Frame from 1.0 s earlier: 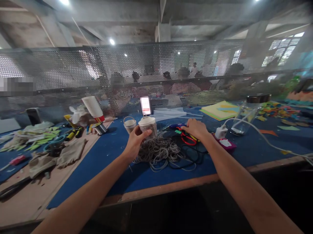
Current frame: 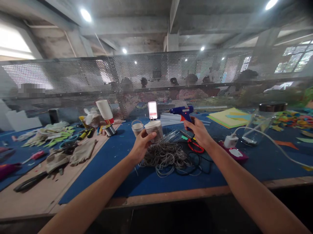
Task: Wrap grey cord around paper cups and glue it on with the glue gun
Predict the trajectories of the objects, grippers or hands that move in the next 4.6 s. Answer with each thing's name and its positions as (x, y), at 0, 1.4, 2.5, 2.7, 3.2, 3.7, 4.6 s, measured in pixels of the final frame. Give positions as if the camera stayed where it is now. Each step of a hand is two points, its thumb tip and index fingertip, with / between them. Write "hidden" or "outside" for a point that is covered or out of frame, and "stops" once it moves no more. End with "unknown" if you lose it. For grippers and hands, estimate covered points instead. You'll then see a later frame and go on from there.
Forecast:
blue hot glue gun: (183, 112) (177, 128) (176, 129) (176, 129) (176, 128) stops
right hand: (184, 120)/(187, 122) (171, 133)/(175, 137) (171, 134)/(173, 132) (171, 134)/(174, 132) (172, 133)/(174, 131) (172, 132)/(175, 131) (174, 131)/(175, 131)

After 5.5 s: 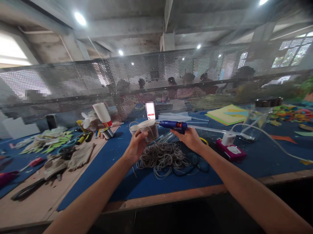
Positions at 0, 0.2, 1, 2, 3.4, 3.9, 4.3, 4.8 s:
cord-wrapped paper cup: (149, 131) (149, 131) (149, 131) (150, 131) (155, 133) (154, 133) (155, 134) (157, 134)
blue hot glue gun: (175, 126) (175, 126) (176, 125) (180, 128) (189, 135) hidden hidden hidden
left hand: (149, 132)/(152, 125) (149, 132)/(152, 125) (147, 132)/(152, 125) (150, 132)/(150, 128) (157, 137)/(154, 132) (156, 136)/(153, 132) (157, 137)/(155, 132) (158, 139)/(156, 131)
right hand: (171, 131)/(172, 131) (171, 130)/(172, 131) (171, 129)/(176, 134) (180, 129)/(184, 135) (164, 137)/(167, 137) (168, 133)/(169, 134) stops

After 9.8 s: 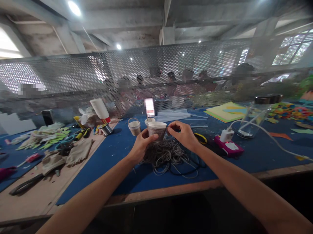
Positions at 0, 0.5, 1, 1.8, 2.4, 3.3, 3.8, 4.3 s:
cord-wrapped paper cup: (156, 131) (154, 130) (154, 129) (154, 129) (157, 130) (153, 129) stops
blue hot glue gun: hidden hidden (188, 131) (188, 131) (188, 131) (188, 131) (183, 129) (181, 118)
right hand: (168, 129)/(168, 130) (166, 130)/(166, 129) (161, 137)/(162, 138) (164, 131)/(165, 132) (161, 135)/(165, 139) (164, 131)/(163, 134) (185, 129)/(190, 129) (184, 120)/(186, 124)

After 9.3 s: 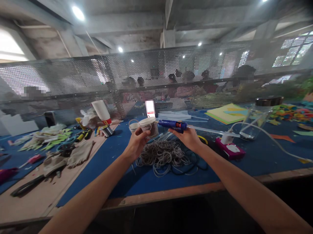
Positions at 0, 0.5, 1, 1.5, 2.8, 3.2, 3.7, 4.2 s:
blue hot glue gun: (175, 125) (174, 125) (175, 124) (175, 124) (182, 122) (185, 125) (185, 126) (184, 128)
right hand: (169, 130)/(172, 127) (169, 130)/(171, 128) (170, 130)/(172, 127) (170, 129)/(172, 127) (177, 124)/(181, 128) (183, 125)/(188, 132) (184, 126)/(190, 134) (184, 128)/(191, 133)

